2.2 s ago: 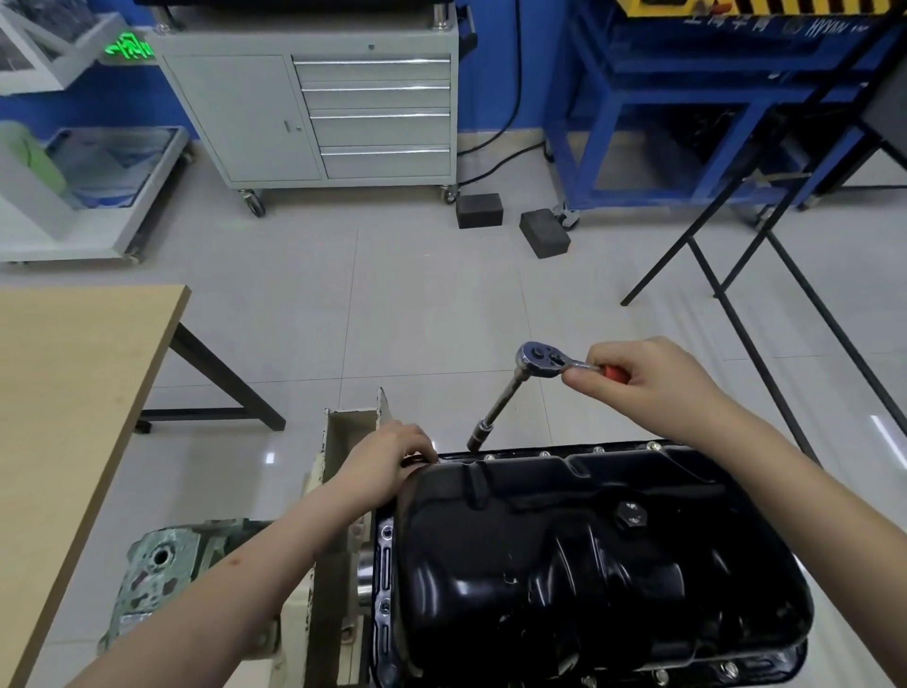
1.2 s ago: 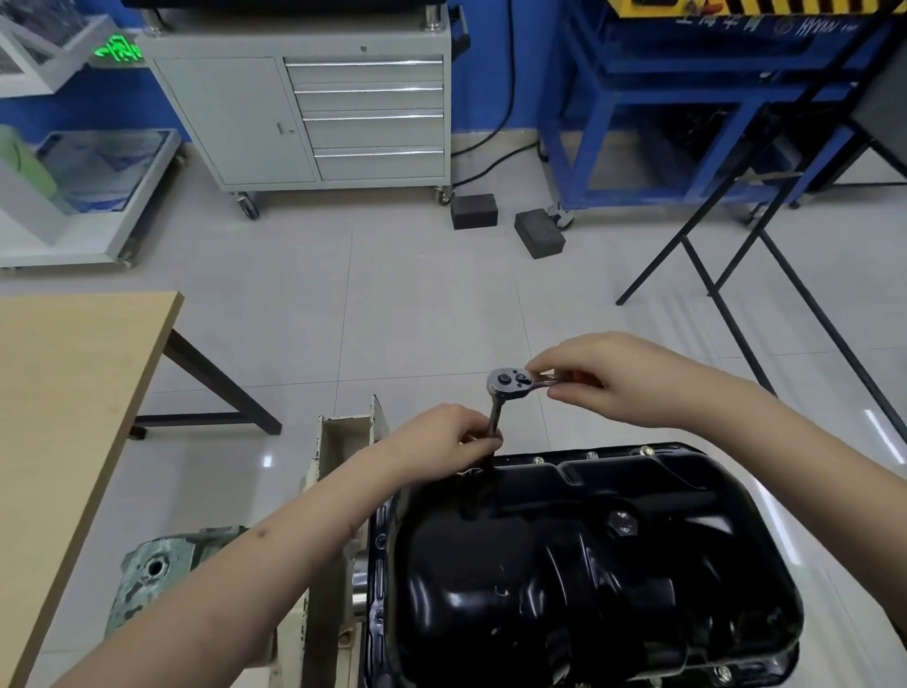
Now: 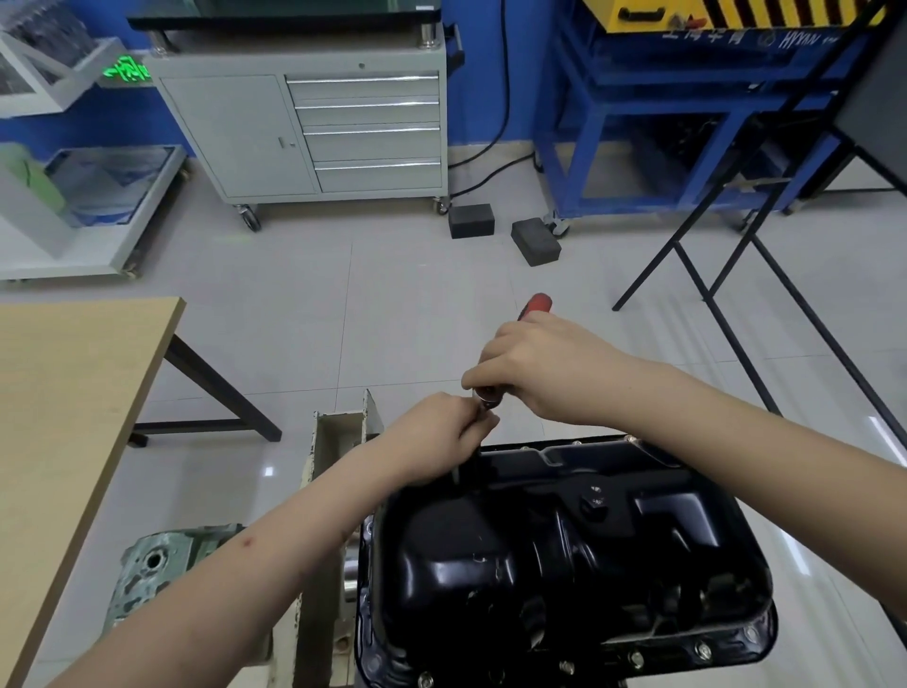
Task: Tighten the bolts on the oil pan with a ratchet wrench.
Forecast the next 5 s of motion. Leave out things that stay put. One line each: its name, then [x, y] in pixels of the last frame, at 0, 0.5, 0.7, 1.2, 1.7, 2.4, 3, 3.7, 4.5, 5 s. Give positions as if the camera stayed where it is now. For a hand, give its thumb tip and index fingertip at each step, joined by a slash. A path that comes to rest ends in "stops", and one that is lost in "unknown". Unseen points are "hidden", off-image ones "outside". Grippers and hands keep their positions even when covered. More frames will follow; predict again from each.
ratchet wrench with red handle and socket extension: [490, 393] [481, 379] [493, 395] [480, 398] [483, 401] [482, 387] [485, 383] [474, 381] stops
left hand: [494, 409]/[467, 440] [479, 402]/[471, 433] [494, 411]/[465, 436] [478, 413]/[462, 437] [474, 422]/[465, 441] [479, 413]/[465, 438] [491, 410]/[478, 427] [475, 409]/[474, 422] [478, 417]/[467, 443] [485, 408]/[469, 424]
right hand: [493, 372]/[457, 382] [467, 388]/[485, 388] [487, 379]/[474, 391] [462, 407]/[480, 392] [459, 408]/[489, 392] [456, 396]/[484, 375] [472, 384]/[470, 369] [460, 383]/[481, 372] [457, 390]/[472, 371] [471, 381]/[459, 378]

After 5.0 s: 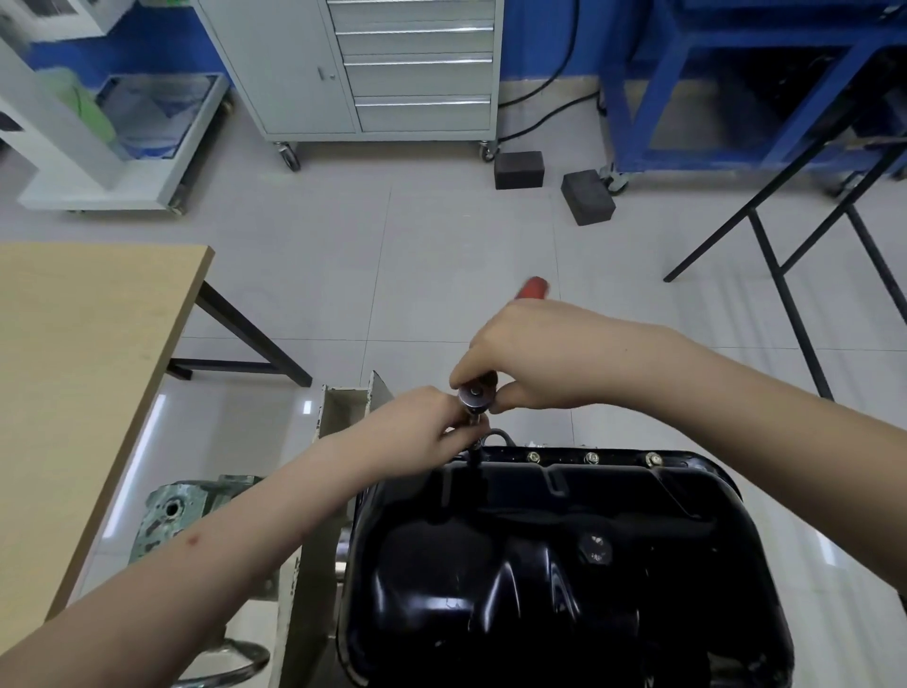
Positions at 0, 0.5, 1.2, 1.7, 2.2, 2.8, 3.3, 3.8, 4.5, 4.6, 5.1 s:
ratchet wrench with red handle and socket extension: [478, 393] [488, 390] [483, 393] [492, 409] [490, 409] [480, 398] [475, 394] [482, 407] [481, 415] [483, 419] [481, 401]
left hand: [490, 418]/[472, 429] [489, 414]/[464, 436] [481, 419]/[465, 452] [485, 427]/[474, 439] [494, 421]/[472, 430] [476, 422]/[456, 446] [484, 417]/[468, 446] [499, 422]/[473, 437] [495, 424]/[476, 439] [494, 426]/[481, 435] [481, 415]/[457, 437]
right hand: [472, 396]/[461, 388] [478, 396]/[480, 389] [470, 410]/[491, 398] [474, 417]/[482, 382] [475, 412]/[461, 400] [460, 417]/[494, 394] [460, 408]/[482, 373] [478, 380]/[473, 396] [477, 393]/[460, 406] [481, 404]/[456, 410] [460, 412]/[509, 417]

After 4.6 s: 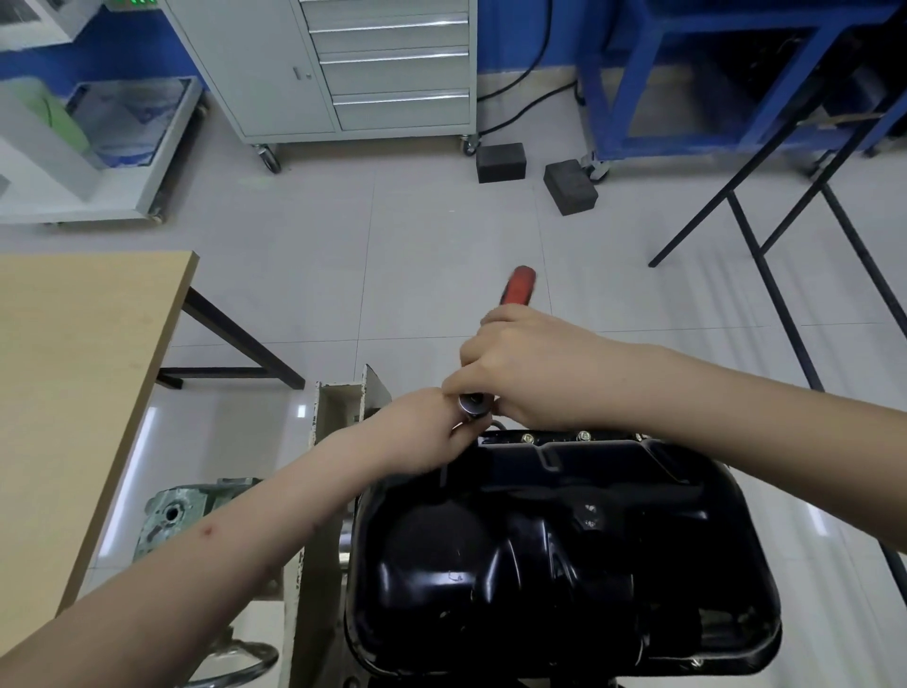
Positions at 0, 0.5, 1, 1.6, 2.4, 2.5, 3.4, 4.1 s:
ratchet wrench with red handle and socket extension: [476, 401] [474, 384] [472, 381] [484, 374] [472, 391] [473, 394] [471, 390] [477, 387]
left hand: [488, 409]/[476, 418] [474, 399]/[451, 421] [486, 407]/[468, 414] [489, 398]/[460, 417] [483, 406]/[474, 410] [485, 407]/[471, 414] [483, 409]/[467, 434] [482, 410]/[470, 419]
right hand: [474, 385]/[450, 394] [454, 394]/[501, 396] [466, 382]/[472, 361] [487, 373]/[469, 378] [472, 376]/[474, 383] [470, 372]/[477, 374] [460, 386]/[482, 380] [463, 396]/[477, 364]

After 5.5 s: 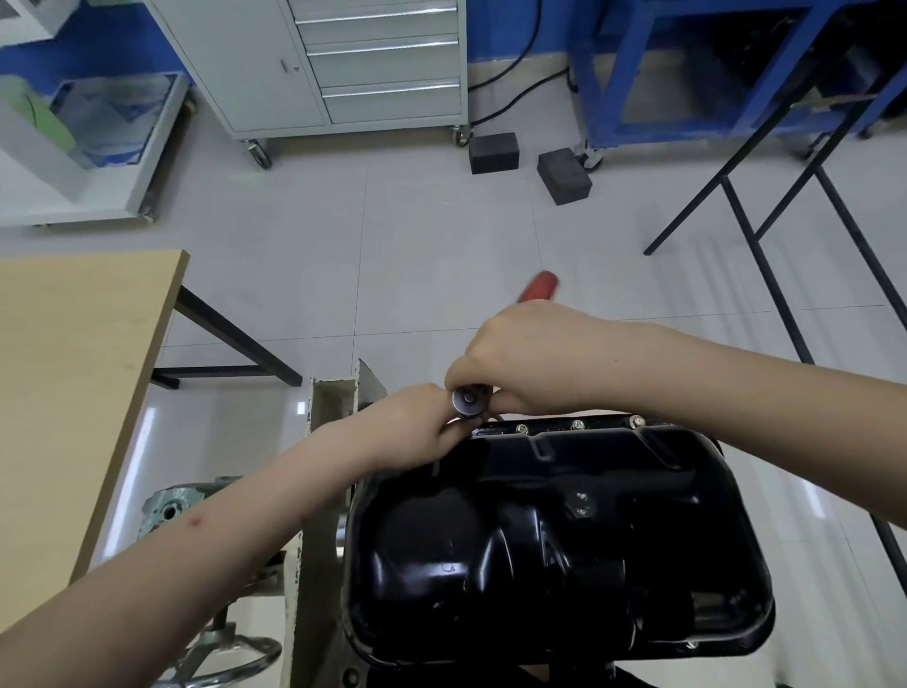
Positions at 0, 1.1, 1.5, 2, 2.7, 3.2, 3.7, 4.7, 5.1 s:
ratchet wrench with red handle and socket extension: [472, 397] [469, 382] [463, 390] [465, 396] [465, 394] [453, 383] [462, 378] [459, 383] [477, 390]
left hand: [477, 410]/[473, 410] [465, 399]/[446, 416] [477, 405]/[467, 420] [479, 402]/[463, 412] [478, 402]/[464, 411] [449, 406]/[445, 421] [465, 397]/[447, 418] [468, 397]/[439, 416] [466, 403]/[454, 427]
right hand: [468, 392]/[464, 386] [450, 401]/[479, 369] [465, 385]/[463, 378] [462, 383]/[450, 383] [461, 380]/[452, 383] [435, 401]/[459, 368] [442, 397]/[474, 367] [450, 392]/[468, 375] [454, 417]/[487, 373]

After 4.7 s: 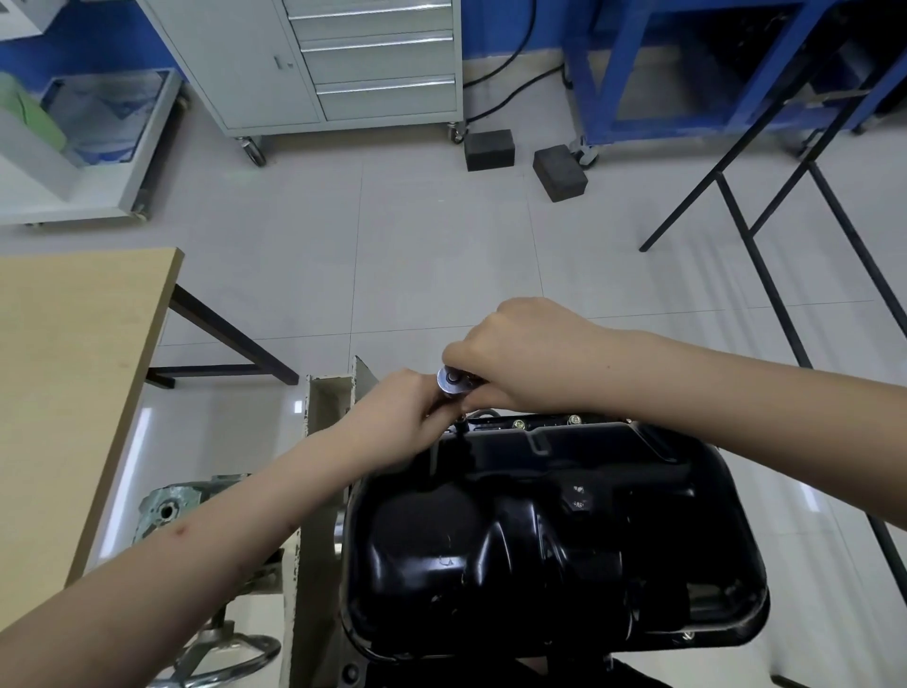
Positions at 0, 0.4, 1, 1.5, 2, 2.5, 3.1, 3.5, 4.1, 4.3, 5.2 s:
ratchet wrench with red handle and socket extension: [456, 379] [474, 386] [472, 385] [460, 387] [460, 387] [468, 381] [464, 381] [459, 391] [471, 390] [466, 380] [464, 378]
left hand: [465, 393]/[437, 412] [463, 399]/[451, 423] [462, 404]/[459, 427] [469, 402]/[452, 423] [466, 402]/[453, 422] [465, 396]/[448, 412] [468, 396]/[439, 418] [475, 400]/[464, 407] [482, 398]/[470, 406] [476, 397]/[462, 413] [461, 397]/[445, 413]
right hand: [447, 388]/[465, 371] [451, 413]/[484, 369] [451, 413]/[482, 364] [460, 389]/[457, 373] [457, 398]/[464, 375] [454, 409]/[463, 361] [444, 404]/[480, 359] [464, 380]/[444, 374] [471, 376]/[456, 373] [457, 378]/[469, 364] [443, 396]/[466, 358]

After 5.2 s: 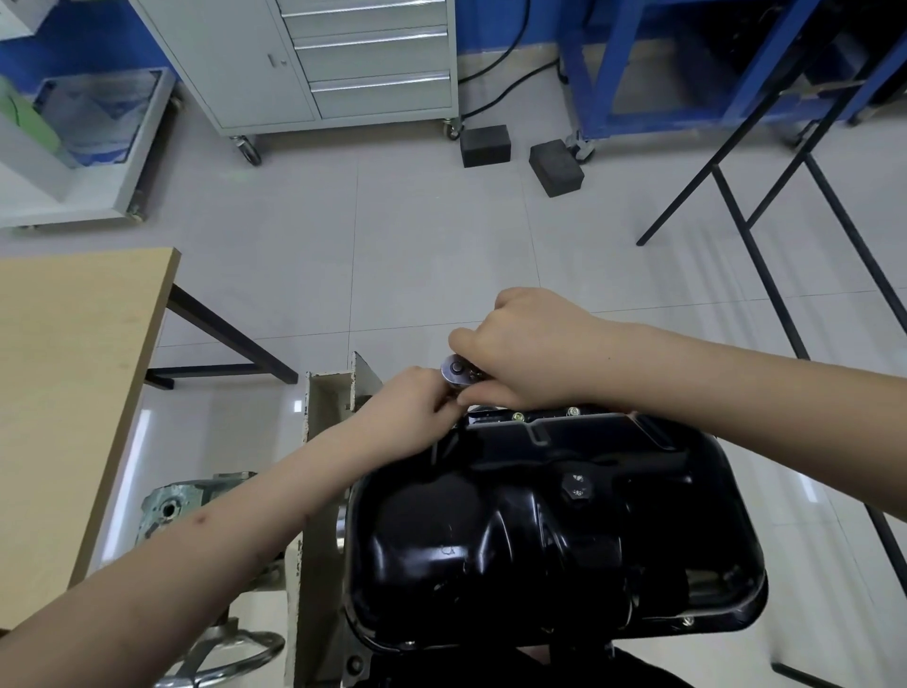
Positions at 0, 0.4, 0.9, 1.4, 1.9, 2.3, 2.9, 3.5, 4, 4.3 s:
ratchet wrench with red handle and socket extension: [462, 370] [469, 377] [455, 371] [459, 374] [449, 369] [453, 375] [459, 373] [461, 356] [520, 305] [543, 320]
left hand: [459, 389]/[444, 405] [478, 393]/[473, 408] [453, 391]/[441, 407] [464, 392]/[450, 413] [451, 391]/[445, 407] [456, 397]/[440, 415] [455, 394]/[443, 413] [464, 383]/[449, 402] [528, 343]/[521, 358] [548, 359]/[525, 374]
right hand: [442, 387]/[464, 350] [461, 374]/[460, 362] [442, 377]/[487, 381] [446, 376]/[464, 351] [422, 382]/[439, 352] [426, 388]/[448, 354] [432, 391]/[466, 370] [430, 369]/[449, 349] [495, 312]/[513, 317] [521, 326]/[534, 333]

